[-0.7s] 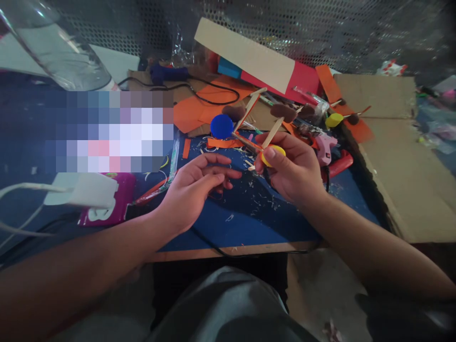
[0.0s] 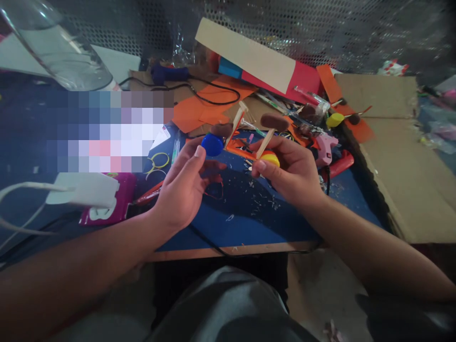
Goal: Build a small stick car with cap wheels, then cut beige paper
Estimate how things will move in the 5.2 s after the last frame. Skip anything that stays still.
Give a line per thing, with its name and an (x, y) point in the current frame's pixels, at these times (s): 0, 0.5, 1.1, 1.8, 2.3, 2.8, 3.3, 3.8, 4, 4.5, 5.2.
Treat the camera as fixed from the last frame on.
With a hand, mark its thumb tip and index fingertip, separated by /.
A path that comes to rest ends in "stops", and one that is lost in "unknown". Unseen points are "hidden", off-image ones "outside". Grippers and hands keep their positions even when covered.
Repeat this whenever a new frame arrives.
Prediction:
stick car with bottle-cap wheels: (241, 143) (234, 143) (242, 150) (243, 148) (237, 151) (238, 145) (230, 149) (234, 150) (232, 150) (225, 151) (224, 151)
left hand: (204, 142)/(210, 144) (211, 143)/(209, 142) (225, 164)/(220, 152) (237, 177)/(229, 164) (238, 185)/(245, 173) (248, 181)/(233, 172) (248, 185)/(236, 164) (248, 187)/(235, 168) (250, 188)/(238, 168) stops
right hand: (252, 168)/(254, 155) (247, 169)/(250, 149) (259, 149)/(259, 131) (258, 156)/(272, 138) (241, 192)/(260, 157) (253, 178)/(275, 152) (245, 188)/(269, 160) (249, 194)/(270, 165) (247, 193)/(269, 162) (246, 180)/(263, 157) (249, 169)/(250, 155)

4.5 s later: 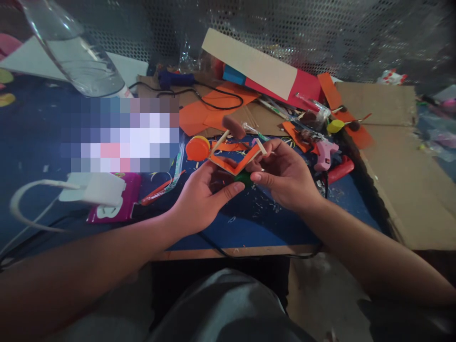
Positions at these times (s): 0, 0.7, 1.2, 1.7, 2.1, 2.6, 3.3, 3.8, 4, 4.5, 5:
left hand: (252, 186)/(240, 167) (253, 187)/(240, 167) (256, 190)/(243, 169) (256, 193)/(242, 175) (247, 182)/(238, 168) (242, 183)/(245, 178) (249, 187)/(248, 188) (257, 188)/(253, 190) (259, 187)/(250, 191) (269, 200)/(246, 210) (270, 206)/(253, 211)
right hand: (249, 181)/(266, 160) (253, 171)/(253, 158) (257, 178)/(260, 158) (252, 171)/(259, 164) (250, 175)/(246, 160) (241, 173)/(240, 160) (265, 156)/(254, 166) (242, 189)/(225, 181) (242, 197)/(226, 173) (256, 159)/(248, 149) (248, 172)/(248, 166)

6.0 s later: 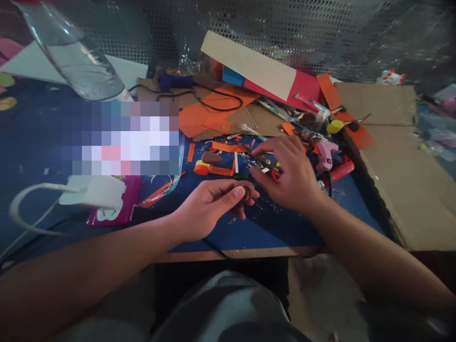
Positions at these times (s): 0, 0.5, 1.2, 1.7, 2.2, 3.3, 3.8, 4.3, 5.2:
left hand: (256, 187)/(257, 198) (258, 197)/(255, 214) (265, 205)/(258, 204) (262, 203)/(256, 207) (252, 187)/(257, 206) (262, 210)/(251, 207) (250, 188)/(255, 192) (253, 189)/(252, 194) (254, 189)/(254, 195)
right hand: (251, 171)/(251, 161) (242, 211)/(234, 193) (243, 215)/(226, 181) (244, 221)/(233, 188) (246, 211)/(242, 190) (239, 219)/(230, 190) (247, 208)/(237, 186) (243, 202)/(234, 171) (240, 206)/(236, 178)

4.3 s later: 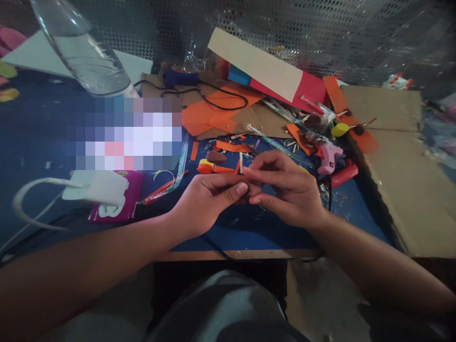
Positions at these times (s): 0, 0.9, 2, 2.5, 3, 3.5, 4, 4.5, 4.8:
left hand: (260, 190)/(258, 195) (260, 189)/(260, 196) (264, 206)/(265, 204) (265, 197)/(258, 199) (258, 189)/(256, 207) (261, 193)/(257, 203) (265, 206)/(268, 203) (256, 191)/(266, 177) (259, 189)/(261, 188)
right hand: (248, 202)/(241, 171) (245, 207)/(243, 178) (249, 201)/(243, 182) (243, 217)/(234, 177) (249, 202)/(244, 192) (254, 206)/(241, 169) (249, 233)/(237, 180) (252, 200)/(247, 184) (245, 206)/(248, 168)

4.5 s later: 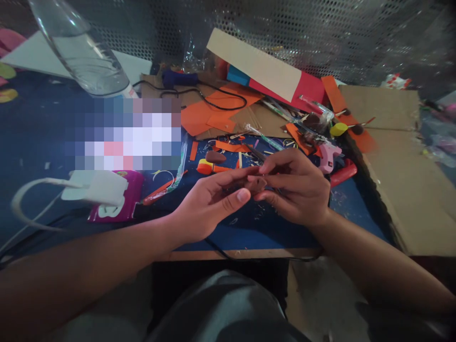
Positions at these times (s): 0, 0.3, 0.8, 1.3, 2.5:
left hand: (255, 190)/(265, 177) (258, 188)/(260, 187) (225, 166)/(263, 179) (237, 178)/(268, 183) (265, 203)/(261, 205)
right hand: (251, 200)/(246, 184) (244, 206)/(246, 168) (276, 184)/(268, 164) (292, 178)/(274, 156) (244, 219)/(238, 187)

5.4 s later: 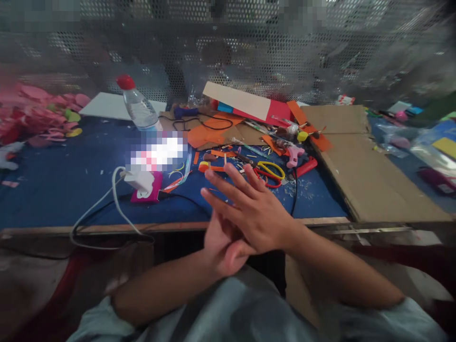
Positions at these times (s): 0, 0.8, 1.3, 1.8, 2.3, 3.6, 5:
left hand: (213, 195)/(232, 176) (205, 185)/(248, 178) unknown
right hand: (211, 276)/(192, 210) (211, 306)/(184, 228) (201, 287)/(183, 214) (225, 244)/(209, 188) (236, 235)/(232, 173) (239, 225)/(221, 221) (240, 158)/(241, 151)

